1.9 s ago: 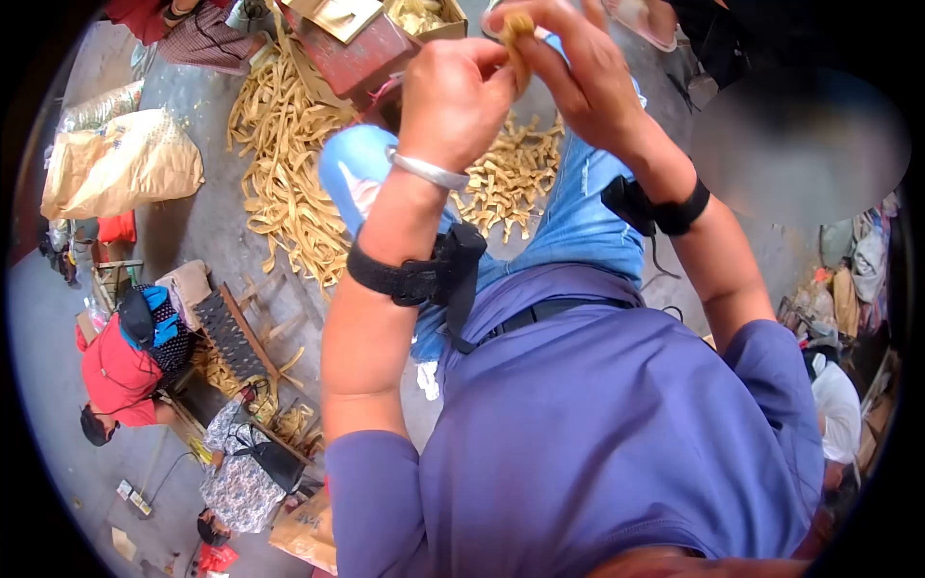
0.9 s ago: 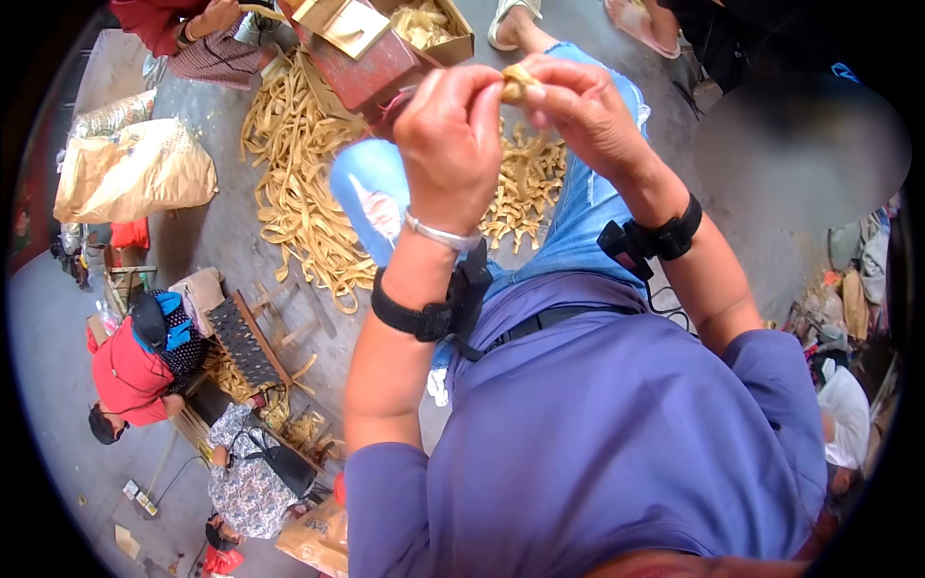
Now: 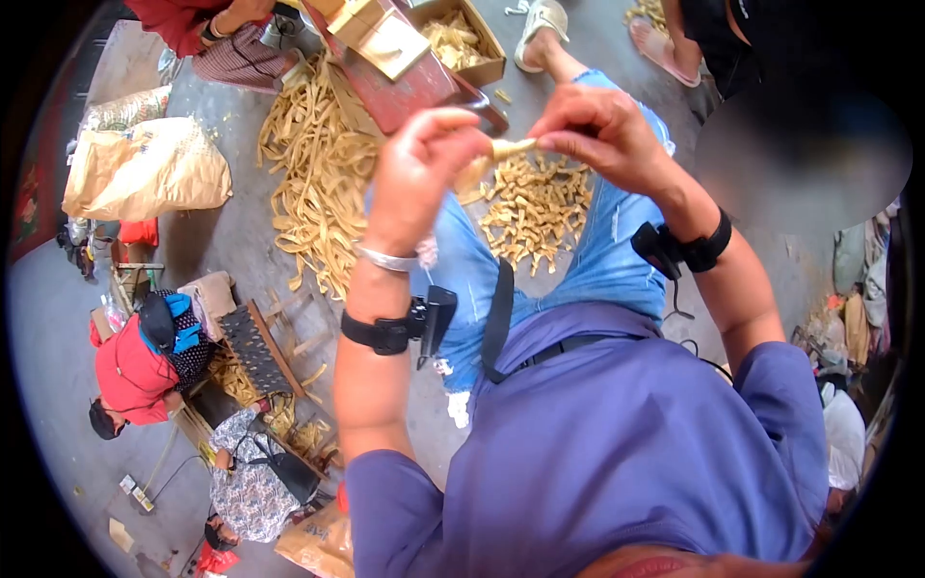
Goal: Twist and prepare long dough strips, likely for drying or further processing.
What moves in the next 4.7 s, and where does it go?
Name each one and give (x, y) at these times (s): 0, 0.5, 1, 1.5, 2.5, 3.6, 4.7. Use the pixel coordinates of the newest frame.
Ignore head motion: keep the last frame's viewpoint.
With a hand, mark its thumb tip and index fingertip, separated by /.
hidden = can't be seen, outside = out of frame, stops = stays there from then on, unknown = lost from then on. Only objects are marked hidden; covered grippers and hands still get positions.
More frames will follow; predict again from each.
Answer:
yellow dough strip: (504, 149) (432, 86) (387, 38) (489, 69) (603, 157) (560, 184) (539, 173)
left hand: (481, 135)/(476, 123) (417, 94)/(420, 96) (368, 50)/(372, 54) (473, 75)/(505, 77) (594, 160)/(584, 152) (522, 169)/(514, 200) (516, 146)/(529, 146)
right hand: (542, 144)/(542, 138) (462, 73)/(455, 66) (399, 15)/(399, 13) (499, 66)/(486, 59) (607, 165)/(600, 154) (605, 178)/(607, 131) (585, 182)/(581, 164)

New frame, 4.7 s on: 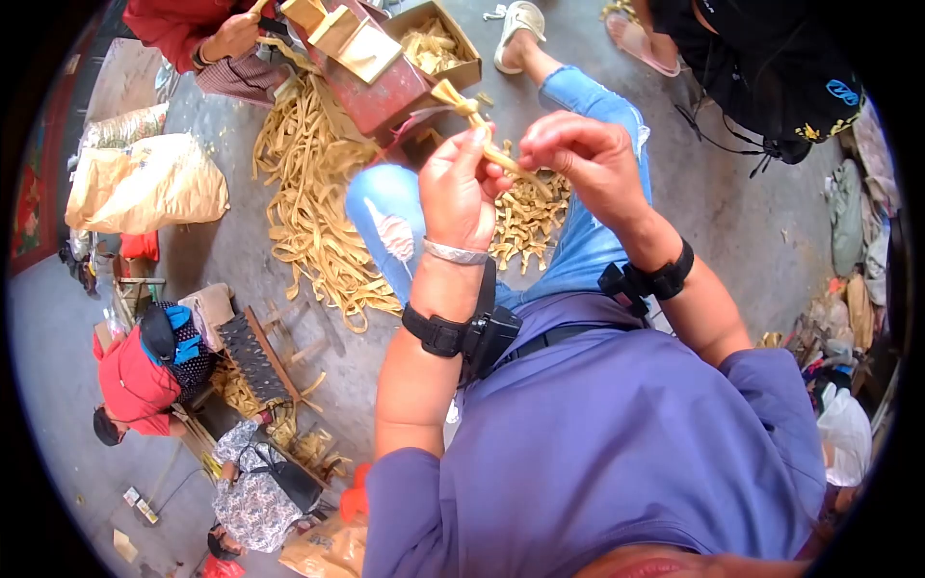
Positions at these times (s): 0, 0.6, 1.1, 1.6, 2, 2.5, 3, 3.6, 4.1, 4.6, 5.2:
yellow dough strip: (496, 153) (525, 158) (527, 176) (502, 139) (499, 174) (396, 105) (346, 48) (347, 65) (476, 139) hidden hidden
left hand: (474, 131)/(487, 131) (509, 156)/(510, 137) (509, 173)/(509, 159) (528, 150)/(516, 130) (515, 179)/(510, 174) (375, 105)/(381, 97) (327, 53)/(334, 53) (336, 65)/(345, 66) (488, 139)/(484, 138) (315, 201)/(317, 199) (237, 232)/(243, 231)
right hand: (538, 155)/(531, 138) (534, 155)/(525, 136) (538, 176)/(524, 157) (524, 129)/(511, 127) (516, 149)/(512, 154) (427, 106)/(417, 93) (365, 26)/(362, 25) (391, 8)/(384, 12) (464, 17)/(451, 8) (520, 162)/(525, 151) (427, 170)/(419, 171)

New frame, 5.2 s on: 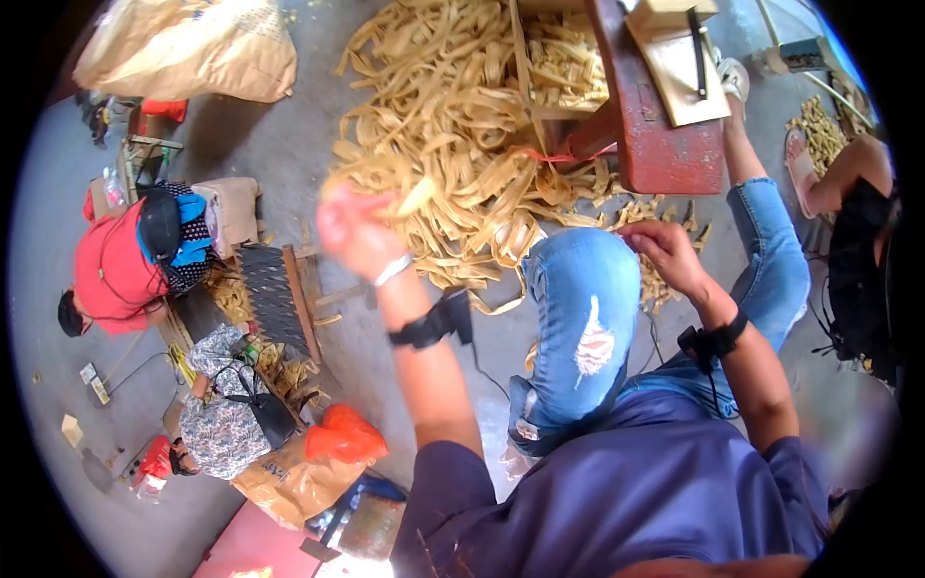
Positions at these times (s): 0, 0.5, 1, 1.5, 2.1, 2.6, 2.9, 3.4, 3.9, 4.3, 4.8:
long yellow dough strip: (410, 199) (640, 561) (737, 471) (775, 450) (781, 434) (779, 428) (771, 429) (767, 433) (764, 432) (744, 434) (730, 451)
left hand: (340, 194)/(349, 192) outside (745, 525)/(759, 495) (773, 448)/(757, 458) (777, 452)/(793, 400) (769, 446)/(805, 415) (770, 440)/(793, 405) (777, 426)/(787, 413) (746, 428)/(743, 417) (737, 434)/(736, 424) (742, 460)/(753, 442)
right hand: (636, 237)/(624, 229) outside/(580, 539) (725, 442)/(737, 428) (773, 453)/(785, 460) (775, 434)/(779, 441) (771, 430)/(785, 429) (770, 429)/(789, 402) (772, 431)/(780, 420) (766, 448)/(777, 440) (756, 433)/(767, 422) (740, 457)/(742, 444)

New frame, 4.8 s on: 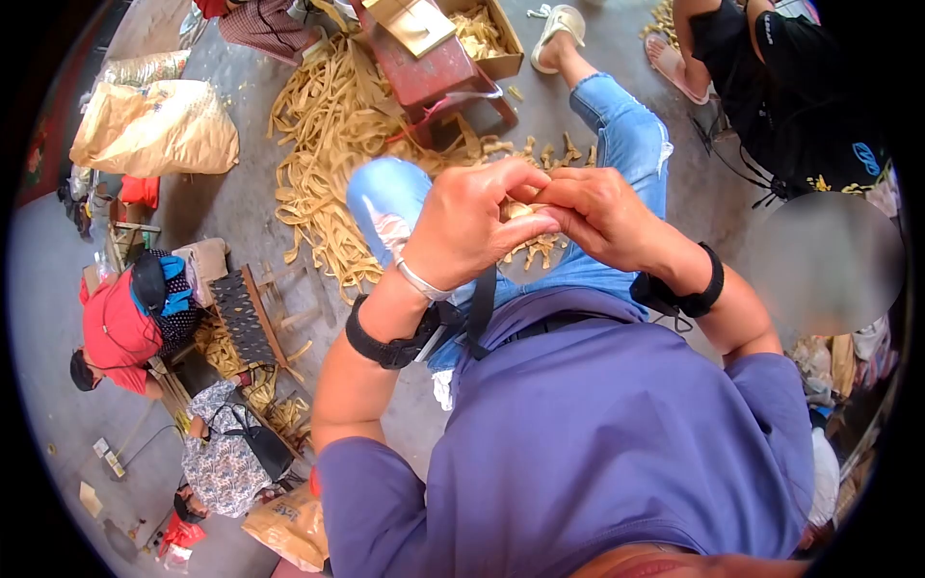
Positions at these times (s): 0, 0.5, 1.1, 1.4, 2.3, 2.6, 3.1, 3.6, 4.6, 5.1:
long yellow dough strip: (517, 211) (529, 199) (538, 221) (511, 181) (446, 212) (410, 258) (450, 201) (414, 29) (474, 43) (592, 136)
left hand: (548, 217)/(538, 190) (547, 219)/(535, 179) (525, 219)/(523, 191) (531, 217)/(501, 138) (423, 246)/(408, 239) (419, 289)/(404, 277) (438, 248)/(430, 244) (397, 38)/(404, 51) (468, 86)/(488, 94) (581, 166)/(581, 144)
right hand: (544, 217)/(548, 210) (543, 201)/(545, 187) (540, 197)/(539, 213) (535, 169)/(545, 201) (509, 194)/(482, 178) (440, 240)/(392, 240) (495, 214)/(484, 204) (429, 14)/(428, 11) (478, 3)/(465, 9) (614, 124)/(598, 115)

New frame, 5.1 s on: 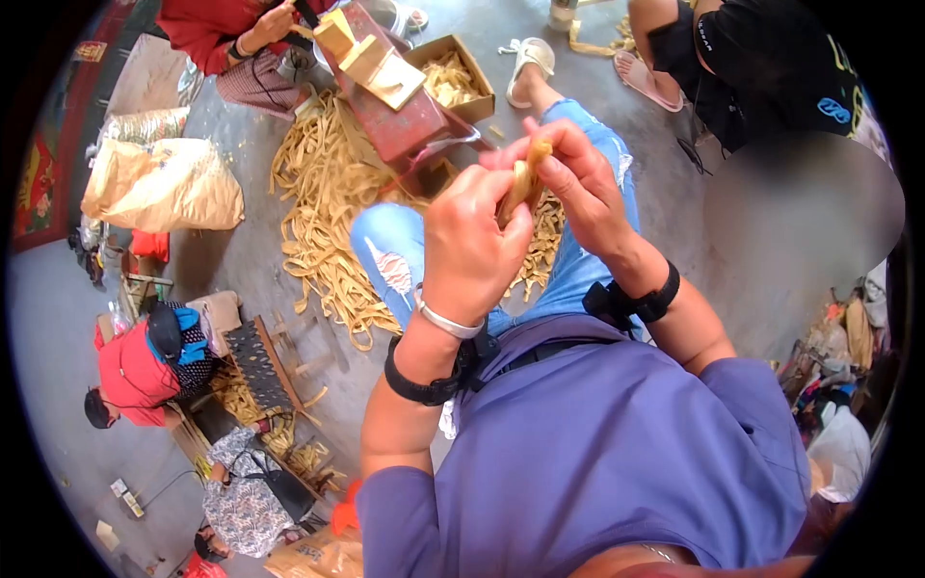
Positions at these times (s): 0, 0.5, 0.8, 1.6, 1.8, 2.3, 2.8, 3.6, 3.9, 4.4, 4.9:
long yellow dough strip: (526, 173) (530, 228) (510, 217) (499, 227) (497, 233) (481, 228) (426, 139) (406, 53) (440, 83) (534, 151) (533, 220)
left hand: (523, 201)/(520, 181) (511, 220)/(504, 212) (518, 234)/(508, 205) (471, 223)/(454, 218) (461, 229)/(445, 225) (481, 237)/(486, 219) (409, 154)/(405, 149) (371, 90)/(382, 98) (436, 119)/(460, 123) (532, 188)/(524, 182) (528, 221)/(526, 214)
right hand: (541, 159)/(527, 153) (546, 218)/(528, 221) (522, 218)/(514, 208) (519, 230)/(519, 224) (522, 235)/(531, 233) (497, 225)/(502, 215) (450, 135)/(445, 126) (399, 41)/(402, 43) (430, 60)/(419, 68) (538, 141)/(519, 141) (541, 229)/(536, 227)

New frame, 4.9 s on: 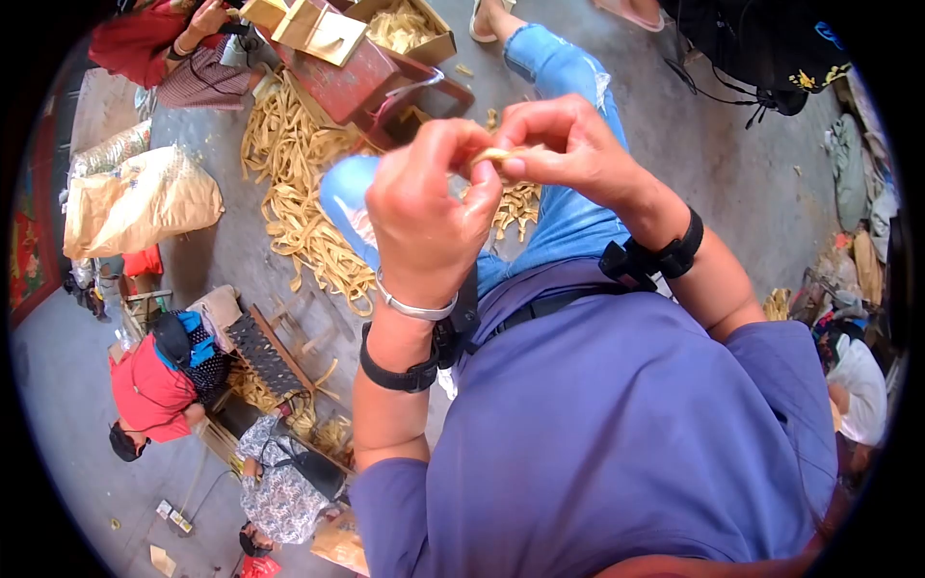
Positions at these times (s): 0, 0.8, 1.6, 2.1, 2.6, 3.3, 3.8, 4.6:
long yellow dough strip: (493, 156) (444, 152) (410, 127) (379, 104) (317, 30) (363, 30) (599, 76) (492, 129)
left hand: (486, 159)/(480, 150) (402, 165)/(401, 163) (425, 154)/(412, 150) (374, 106)/(383, 96) (303, 49)/(309, 46) (365, 54)/(391, 60) (553, 97)/(538, 84) (464, 127)/(445, 113)
right hand: (503, 166)/(499, 165) (484, 144)/(474, 134) (432, 119)/(423, 104) (401, 109)/(398, 97) (328, 22)/(330, 17) outside/(339, 1) (619, 8)/outside (513, 146)/(489, 143)

